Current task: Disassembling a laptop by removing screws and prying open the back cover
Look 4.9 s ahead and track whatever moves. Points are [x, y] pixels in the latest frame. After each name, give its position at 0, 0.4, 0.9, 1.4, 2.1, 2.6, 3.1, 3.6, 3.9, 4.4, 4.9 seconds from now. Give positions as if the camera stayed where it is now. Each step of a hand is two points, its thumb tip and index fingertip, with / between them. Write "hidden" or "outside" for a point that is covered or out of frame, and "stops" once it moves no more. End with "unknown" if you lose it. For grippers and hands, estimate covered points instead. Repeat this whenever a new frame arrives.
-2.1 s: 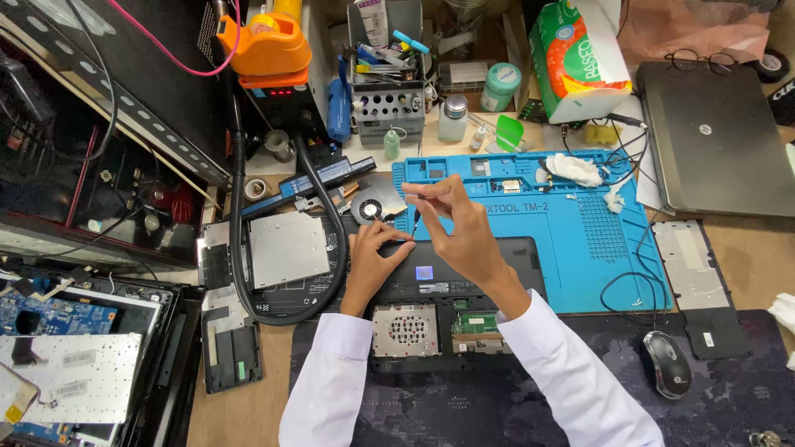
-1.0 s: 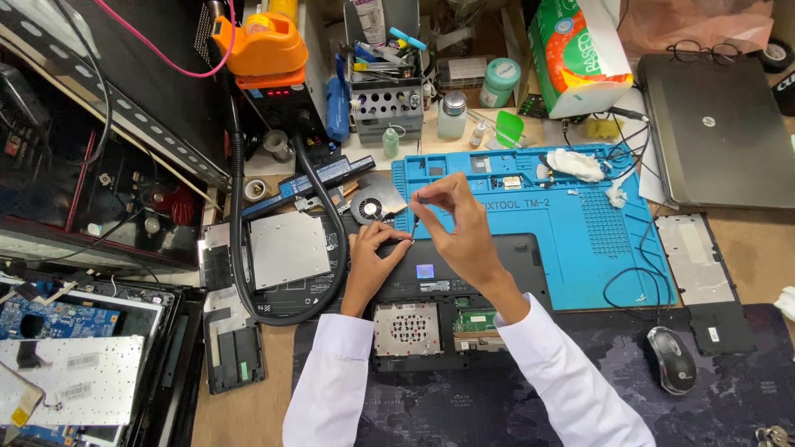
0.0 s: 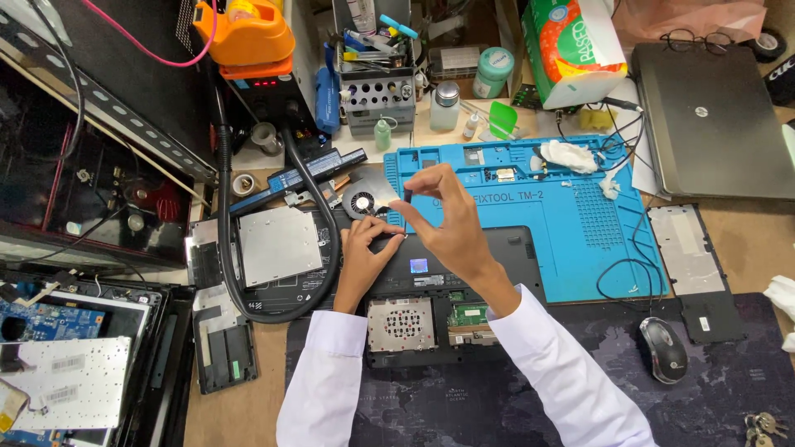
black precision screwdriver: [407, 202] [410, 204] [411, 202] [429, 200] [490, 222] [492, 226] [494, 224] [495, 223] [494, 223] [496, 221] [500, 219]
left hand: [403, 235]/[405, 232] [402, 235]/[405, 231] [403, 236]/[407, 232] [402, 234]/[405, 234] [395, 230]/[395, 240] [400, 227]/[400, 229] [407, 175]/[403, 179] [407, 166]/[404, 168] [404, 161]/[400, 163] [406, 159]/[403, 160] [422, 189]/[423, 193]
right hand: [397, 204]/[409, 187] [407, 203]/[408, 189] [408, 203]/[408, 183] [433, 198]/[447, 169] [510, 209]/[536, 187] [512, 213]/[539, 190] [513, 212]/[538, 189] [515, 211]/[540, 189] [515, 211]/[540, 189] [516, 211]/[540, 188] [521, 209]/[547, 188]

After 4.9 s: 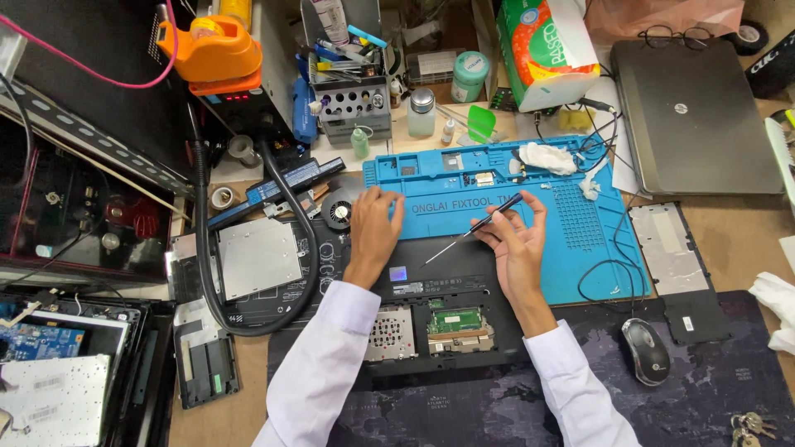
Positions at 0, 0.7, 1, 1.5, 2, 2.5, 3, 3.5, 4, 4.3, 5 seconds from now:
black precision screwdriver: [477, 226] [494, 207] [483, 210] [475, 208] [471, 212] stops
left hand: [400, 198]/[401, 202] [414, 239]/[416, 240] [418, 241]/[418, 240] [422, 246]/[422, 241] stops
right hand: [497, 215]/[523, 193] [512, 196]/[548, 170] [490, 203]/[523, 175] [481, 202]/[504, 176] [477, 208]/[491, 183] [463, 209]/[484, 189] [474, 197]/[480, 191] [464, 203]/[478, 193] [475, 195]/[481, 192] [476, 192]/[485, 186] [468, 201]/[485, 189]

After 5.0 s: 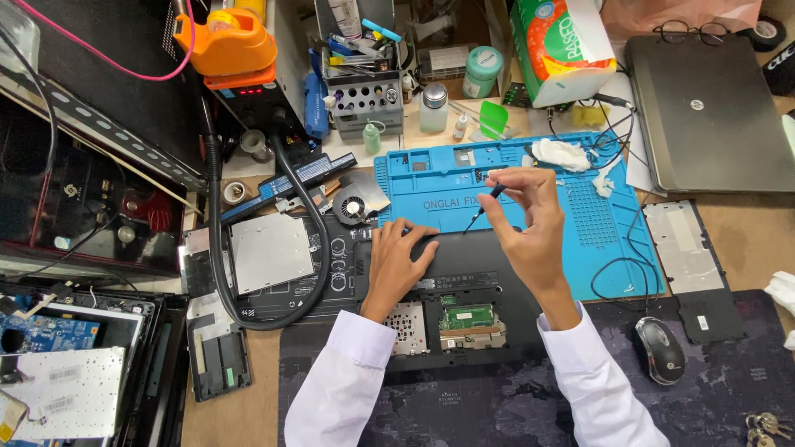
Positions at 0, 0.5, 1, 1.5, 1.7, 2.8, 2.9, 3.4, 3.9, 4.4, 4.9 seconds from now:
black precision screwdriver: [484, 205] [482, 207] [482, 207] [483, 203] [495, 200] [497, 212] stops
left hand: [435, 243]/[434, 236] [435, 243]/[434, 236] [435, 243]/[434, 236] [435, 243]/[434, 236] [435, 242]/[434, 234] [423, 228]/[424, 249] [422, 229]/[424, 244] [426, 231]/[431, 232] [403, 169]/[400, 167] stops
right hand: [484, 196]/[502, 183] [489, 197]/[497, 187] [489, 197]/[499, 185] [488, 200]/[501, 175] [507, 194]/[532, 169] [522, 197]/[549, 186] stops

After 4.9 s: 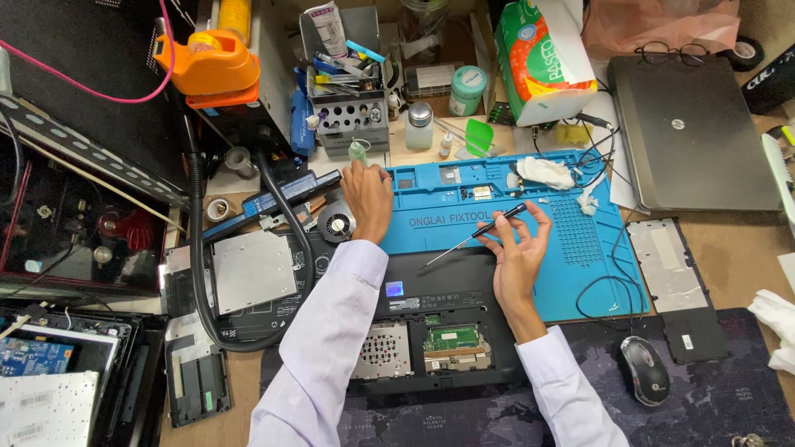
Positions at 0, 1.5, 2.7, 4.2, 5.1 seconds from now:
black precision screwdriver: [478, 233] [477, 236] [361, 175] hidden hidden
left hand: [388, 179]/[383, 181] [350, 262]/[366, 254] [348, 262]/[364, 258] [347, 260]/[366, 254] [389, 332]/[402, 322]
right hand: [501, 218]/[527, 203] [499, 218]/[526, 204] [368, 182]/[382, 172] [343, 137]/[327, 120] [419, 248]/[425, 238]

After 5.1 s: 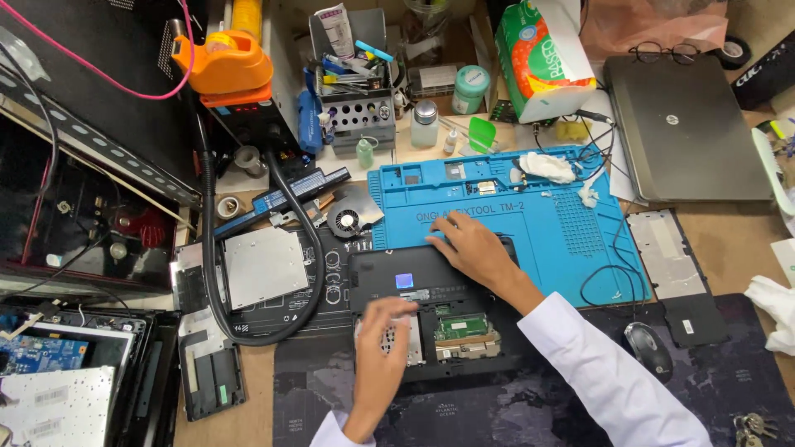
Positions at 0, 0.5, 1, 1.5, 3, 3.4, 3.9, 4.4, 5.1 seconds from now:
black laptop with open bottom bays: [437, 307] [440, 310] [444, 310] [415, 330] [432, 243] [424, 245] stops
black plastic pry stick: hidden hidden [510, 236] hidden [480, 316] [491, 350] [566, 312] [639, 271] [644, 243]
left hand: [405, 318]/[417, 309] [457, 381]/[468, 378] [453, 353]/[435, 360] [398, 354]/[382, 334] [407, 237]/[449, 221] [409, 239]/[439, 228] [444, 263]/[482, 221] [468, 238]/[485, 227] [466, 230]/[484, 221]
right hand: [430, 240]/[435, 230] [433, 241]/[452, 245] [442, 248]/[447, 244] [445, 270]/[445, 267] [477, 321]/[456, 300] [477, 315]/[458, 317] [525, 302]/[501, 298] [578, 251]/[578, 249] [582, 235]/[585, 234]

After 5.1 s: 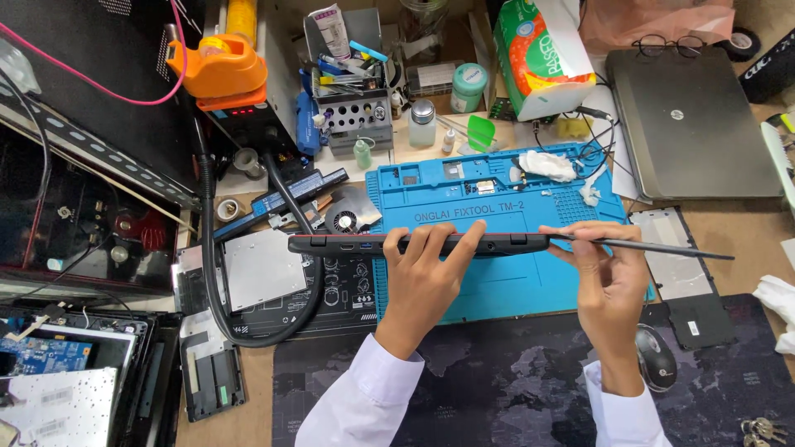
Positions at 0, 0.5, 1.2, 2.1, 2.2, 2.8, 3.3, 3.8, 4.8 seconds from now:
black plastic pry stick: [643, 246] [627, 208] [624, 210] [625, 213] [626, 216] [625, 211] [626, 232] [619, 218] [611, 249]
left hand: [462, 234]/[479, 225] [458, 239]/[479, 231] [456, 239]/[479, 231] [462, 237]/[482, 233] [464, 240]/[483, 236] [457, 248]/[482, 241] [458, 241]/[481, 236] [454, 241]/[480, 231] [390, 265]/[332, 248]
right hand: [579, 239]/[582, 238] [572, 227]/[571, 227] [573, 229]/[572, 227] [578, 233]/[576, 231] [575, 235]/[576, 236] [572, 234]/[572, 234] [562, 242]/[556, 238] [558, 241]/[555, 230] [558, 247]/[558, 250]

